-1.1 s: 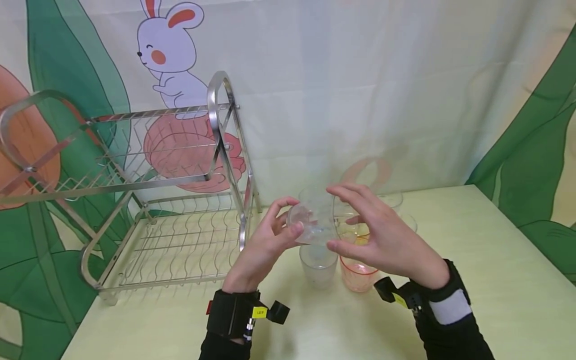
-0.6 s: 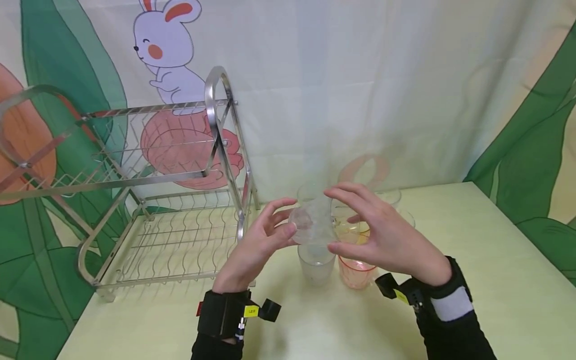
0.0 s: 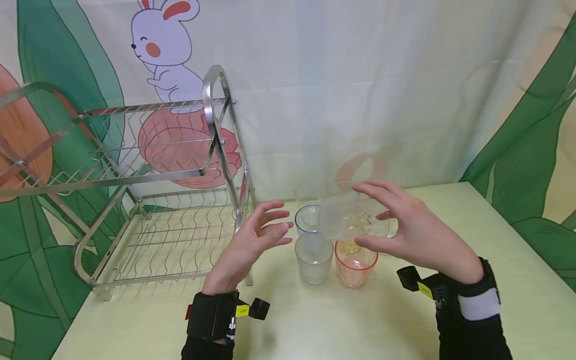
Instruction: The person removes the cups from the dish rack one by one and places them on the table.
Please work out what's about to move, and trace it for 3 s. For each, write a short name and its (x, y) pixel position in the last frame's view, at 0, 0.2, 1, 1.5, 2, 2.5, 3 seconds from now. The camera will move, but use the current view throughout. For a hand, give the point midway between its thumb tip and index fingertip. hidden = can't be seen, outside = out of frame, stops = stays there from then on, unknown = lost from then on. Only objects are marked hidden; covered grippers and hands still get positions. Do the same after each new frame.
clear plastic cup: (352, 217) (365, 218) (403, 222) (408, 230) (404, 249) (399, 259) (397, 260)
left hand: (281, 211) (280, 212) (274, 213) (282, 219) (286, 224) (287, 227) (288, 228)
right hand: (341, 210) (350, 211) (376, 213) (380, 218) (375, 234) (372, 244) (368, 246)

